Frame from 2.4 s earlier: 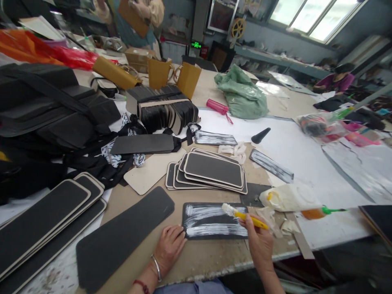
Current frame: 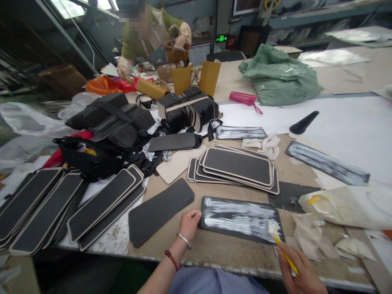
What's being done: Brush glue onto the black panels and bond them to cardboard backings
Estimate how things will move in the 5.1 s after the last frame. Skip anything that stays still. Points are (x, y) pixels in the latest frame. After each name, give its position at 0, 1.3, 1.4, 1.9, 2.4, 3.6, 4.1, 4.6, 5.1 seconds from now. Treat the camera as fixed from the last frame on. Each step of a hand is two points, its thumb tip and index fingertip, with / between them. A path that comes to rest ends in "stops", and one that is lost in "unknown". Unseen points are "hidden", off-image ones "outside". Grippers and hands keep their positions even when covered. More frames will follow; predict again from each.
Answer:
yellow-handled glue brush: (282, 247) (260, 240) (260, 240) (260, 240) (260, 240) (260, 241) (228, 235) (233, 221) (295, 241)
left hand: (203, 213)/(202, 218) (204, 205)/(208, 212) (205, 205)/(208, 212) (206, 206)/(208, 211) (206, 205)/(207, 209) (205, 211)/(200, 221) (206, 216)/(199, 222) stops
right hand: (282, 259)/(278, 245) (255, 248)/(254, 237) (256, 248)/(254, 237) (256, 247)/(254, 236) (256, 248)/(255, 237) (257, 249)/(255, 237) (231, 235)/(230, 233) (231, 222)/(232, 220) (297, 240)/(297, 241)

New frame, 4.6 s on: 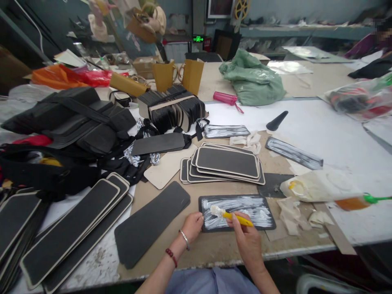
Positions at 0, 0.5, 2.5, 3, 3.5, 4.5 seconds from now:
yellow-handled glue brush: (232, 216) (283, 223) (295, 186) (295, 186) (265, 225) (275, 209)
black rectangular panel: (236, 212) (234, 214) (270, 149) (263, 153) stops
left hand: (205, 218)/(200, 224) (205, 219)/(200, 223) (250, 142)/(248, 143) (249, 136)/(245, 137) (206, 192)/(203, 202) (204, 228)/(210, 224)
right hand: (234, 217)/(232, 215) (287, 223)/(286, 223) unknown

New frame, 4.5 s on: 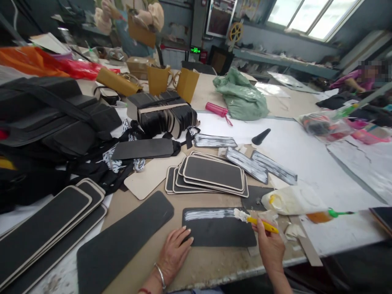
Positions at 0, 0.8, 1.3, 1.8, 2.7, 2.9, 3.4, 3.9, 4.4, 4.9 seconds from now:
yellow-handled glue brush: (256, 221) (286, 207) (279, 216) (291, 231) (241, 229) (227, 226) (210, 234) (233, 233) (216, 246) (269, 249)
right hand: (257, 220)/(258, 220) (300, 207)/(295, 207) (288, 220)/(282, 213) (301, 234)/(298, 232) (238, 237)/(237, 229) (224, 231)/(225, 226) (208, 236)/(210, 233) (228, 236)/(230, 233) (216, 250)/(217, 247) (276, 252)/(274, 250)

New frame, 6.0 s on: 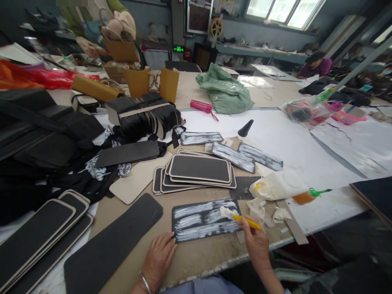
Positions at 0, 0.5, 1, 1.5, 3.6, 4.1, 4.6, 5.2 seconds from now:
yellow-handled glue brush: (241, 220) (259, 218) (247, 217) (248, 219) hidden hidden (210, 220) (196, 212)
black rectangular panel: (206, 220) (206, 220) (212, 220) (211, 221) (109, 224) (108, 171) stops
left hand: (173, 245)/(177, 241) (176, 242)/(177, 236) (173, 245)/(176, 229) (171, 244)/(175, 230) (78, 207)/(79, 215) (81, 155)/(84, 160) (168, 238)/(174, 229) (174, 240)/(177, 231)
right hand: (243, 223)/(242, 220) (261, 214)/(260, 215) (242, 219)/(244, 222) (244, 221)/(244, 222) unknown

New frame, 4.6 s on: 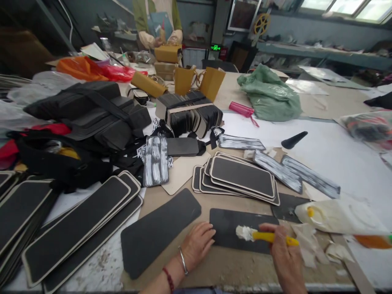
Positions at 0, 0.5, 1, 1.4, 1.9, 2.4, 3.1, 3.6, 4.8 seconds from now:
yellow-handled glue brush: (265, 237) (242, 222) (316, 245) (350, 226) (337, 226) (286, 237) (297, 236) (274, 253) (295, 260)
right hand: (279, 229)/(262, 231) (241, 217)/(241, 221) (315, 241)/(312, 243) (350, 220)/(343, 222) (332, 224)/(330, 222) (290, 236)/(285, 232) (298, 231)/(295, 233) (276, 250)/(273, 247) (295, 259)/(290, 254)

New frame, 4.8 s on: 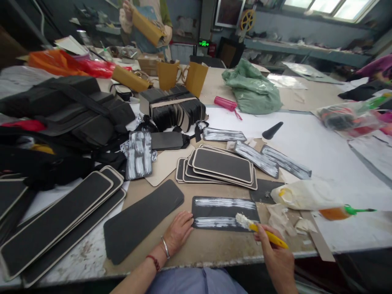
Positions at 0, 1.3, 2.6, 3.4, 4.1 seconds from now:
yellow-handled glue brush: (260, 231) (270, 229) (268, 221) (264, 233) (264, 233)
left hand: (190, 227)/(194, 222) (189, 228)/(193, 223) (191, 229)/(194, 224) (189, 219)/(194, 218) (193, 215)/(194, 213)
right hand: (259, 230)/(258, 227) (268, 230)/(264, 224) (269, 219)/(265, 217) (262, 239)/(259, 229) (262, 240)/(259, 229)

